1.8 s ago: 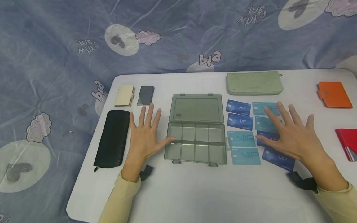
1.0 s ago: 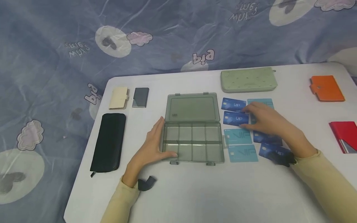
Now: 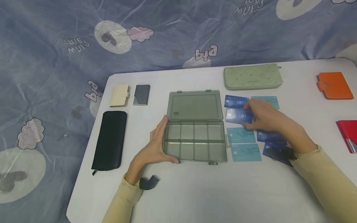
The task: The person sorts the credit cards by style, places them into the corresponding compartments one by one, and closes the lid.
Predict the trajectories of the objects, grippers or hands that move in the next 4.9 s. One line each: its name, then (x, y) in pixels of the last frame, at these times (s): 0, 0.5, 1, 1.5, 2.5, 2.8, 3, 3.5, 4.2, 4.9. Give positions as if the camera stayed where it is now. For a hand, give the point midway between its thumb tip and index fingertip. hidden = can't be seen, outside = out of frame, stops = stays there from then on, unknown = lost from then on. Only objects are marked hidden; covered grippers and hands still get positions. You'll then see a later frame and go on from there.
dark blue VIP card: (239, 116) (243, 112) (210, 129) (209, 130) (207, 132) (207, 132) (207, 132) (207, 132) (207, 132) hidden
dark blue VIP card: (237, 102) (237, 102) (237, 102) (237, 102) (235, 106) (236, 109) (236, 109) (237, 109) (218, 122) (207, 131)
right hand: (248, 118) (250, 115) (218, 131) (217, 132) (241, 114) (245, 112) (244, 111) (243, 110) (227, 125) (217, 133)

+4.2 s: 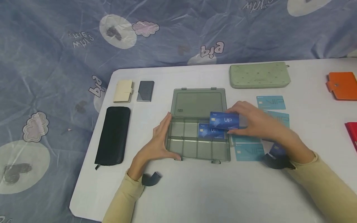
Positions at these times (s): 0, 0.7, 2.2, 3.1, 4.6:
dark blue VIP card: (224, 121) (212, 130) (209, 125) stops
light teal VIP card: (245, 139) hidden (244, 129) (246, 123) (209, 141)
right hand: (232, 124) (222, 131) (253, 130) (253, 124) (238, 142)

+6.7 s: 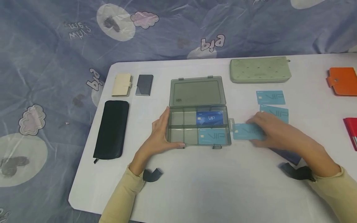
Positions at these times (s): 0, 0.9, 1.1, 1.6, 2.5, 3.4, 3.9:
light teal VIP card: (249, 131) (219, 134) (197, 136) stops
light teal VIP card: (271, 97) (271, 97) (271, 97) (266, 98) (248, 105) (243, 110) (215, 135)
right hand: (255, 133) (225, 136) (231, 131) (261, 113) (254, 107) (249, 114) (220, 136)

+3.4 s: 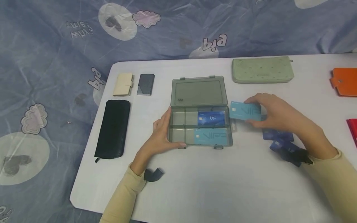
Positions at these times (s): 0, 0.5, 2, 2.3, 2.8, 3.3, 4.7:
light teal VIP card: (245, 111) (216, 135) (214, 136) (214, 136) (214, 136) (214, 136) hidden
light teal VIP card: (264, 118) (264, 118) (272, 118) (273, 114) (273, 114) (229, 133) (214, 136)
right hand: (251, 115) (222, 137) (277, 120) (278, 116) (276, 118) (233, 133) (279, 136)

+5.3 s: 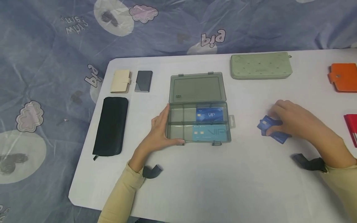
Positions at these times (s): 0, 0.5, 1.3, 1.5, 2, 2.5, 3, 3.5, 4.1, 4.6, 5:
dark blue VIP card: (273, 129) (264, 123) (256, 110) (237, 109) (211, 112) (210, 115) (210, 115) (210, 115) (210, 115) hidden hidden
dark blue VIP card: (264, 133) (264, 133) (264, 133) (264, 133) (264, 133) (264, 133) (278, 129) (276, 127) (257, 113) (212, 115) (208, 115)
right hand: (273, 126) (267, 125) (257, 113) (240, 112) (215, 114) (244, 117) (278, 130) (277, 126) (259, 116) (219, 116) (216, 118)

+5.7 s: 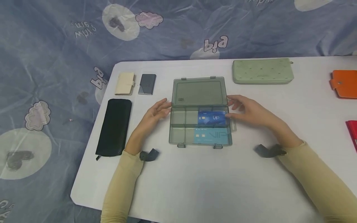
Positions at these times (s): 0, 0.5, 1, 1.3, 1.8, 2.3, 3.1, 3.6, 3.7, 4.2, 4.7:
translucent green compartment box with lid: (200, 111) (205, 104) (205, 103) (205, 110) (205, 121) (205, 110) (205, 108) stops
left hand: (171, 105) (179, 102) (179, 102) (180, 104) (181, 109) (182, 105) (182, 117) (182, 121) stops
right hand: (231, 107) (238, 101) (239, 101) (239, 106) (238, 118) (233, 123) (234, 125) (234, 126) (234, 126) (230, 127) (228, 125)

